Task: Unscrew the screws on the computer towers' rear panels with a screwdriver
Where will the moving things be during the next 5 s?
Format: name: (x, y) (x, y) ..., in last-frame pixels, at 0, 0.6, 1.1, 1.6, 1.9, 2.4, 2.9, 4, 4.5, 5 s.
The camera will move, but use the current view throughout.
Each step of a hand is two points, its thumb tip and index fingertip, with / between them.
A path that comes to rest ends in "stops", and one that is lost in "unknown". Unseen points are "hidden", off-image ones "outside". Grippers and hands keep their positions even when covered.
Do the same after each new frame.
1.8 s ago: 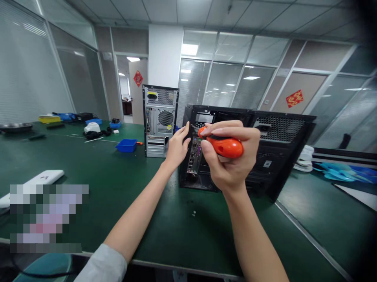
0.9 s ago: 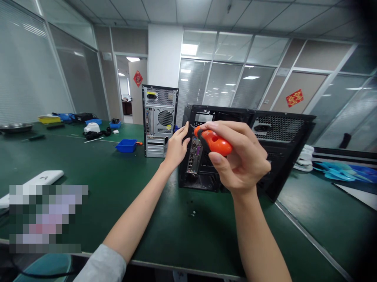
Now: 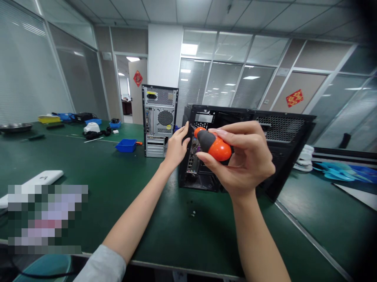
orange and black screwdriver: (208, 140) (208, 142) (211, 142) (209, 143) (209, 143) (217, 143) (215, 145) (209, 144) stops
right hand: (196, 155)/(215, 138) (191, 157)/(220, 152) (194, 153)/(224, 153) (189, 152)/(224, 147) (185, 154)/(226, 147) (206, 145)/(210, 139) (194, 155)/(209, 157) (217, 160)/(194, 143) (212, 162)/(201, 141) (207, 163)/(205, 142)

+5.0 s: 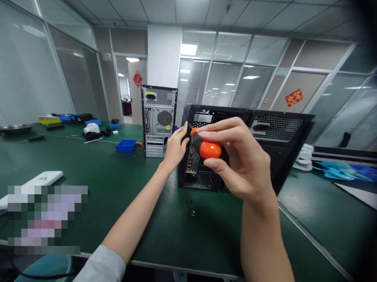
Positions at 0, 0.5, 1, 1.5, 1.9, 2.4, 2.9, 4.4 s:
orange and black screwdriver: (203, 143) (203, 141) (204, 141) (206, 140) (206, 140) (207, 141) (208, 143) (214, 143)
right hand: (203, 162)/(200, 141) (202, 161)/(207, 145) (197, 160)/(212, 148) (201, 155)/(221, 150) (197, 156)/(223, 145) (193, 157)/(225, 145) (190, 161)/(227, 149) (196, 151)/(217, 145)

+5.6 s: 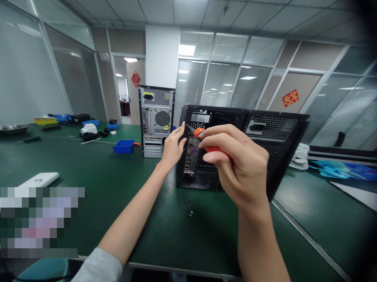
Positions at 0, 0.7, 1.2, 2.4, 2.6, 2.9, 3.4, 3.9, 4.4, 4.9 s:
right hand: (200, 149)/(198, 152) (203, 152)/(201, 139) (205, 151)/(202, 137) (204, 149)/(202, 136) (203, 149)/(202, 138) (202, 148)/(205, 141) (200, 148)/(206, 142) (193, 149)/(211, 148) (191, 150)/(211, 146) (188, 149)/(201, 137)

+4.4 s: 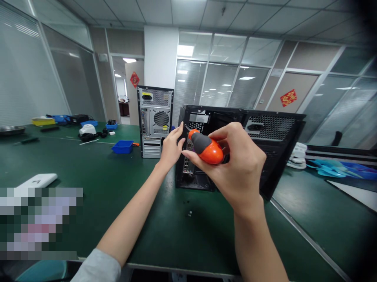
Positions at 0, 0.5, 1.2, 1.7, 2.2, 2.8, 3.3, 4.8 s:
right hand: (187, 149)/(207, 145) (185, 148)/(197, 137) (182, 149)/(201, 140) (205, 143)/(201, 136) (201, 145)/(193, 144) (204, 153)/(198, 137) (202, 149)/(202, 132) (201, 145)/(205, 130)

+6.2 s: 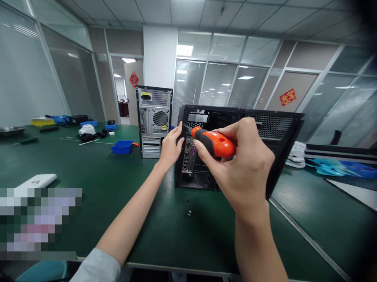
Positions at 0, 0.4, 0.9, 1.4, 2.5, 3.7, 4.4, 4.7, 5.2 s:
right hand: (199, 140)/(215, 142) (199, 139)/(217, 143) (203, 139)/(219, 142) (201, 140)/(217, 140) (204, 136)/(220, 145) (212, 151)/(210, 147) (213, 145)/(212, 135) (211, 146)/(216, 138) (208, 144)/(219, 142)

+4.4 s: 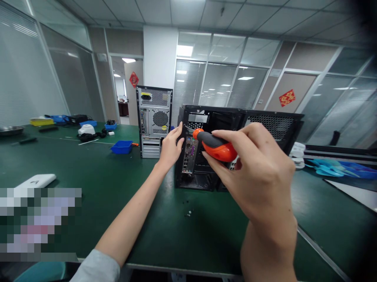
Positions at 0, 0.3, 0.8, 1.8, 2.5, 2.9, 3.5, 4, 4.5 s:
right hand: (213, 147)/(213, 137) (211, 147)/(217, 140) (209, 146)/(220, 143) (209, 140)/(225, 145) (210, 139)/(227, 152) (211, 138)/(227, 150) (207, 137)/(207, 141) (214, 152)/(206, 150) (215, 153)/(207, 149)

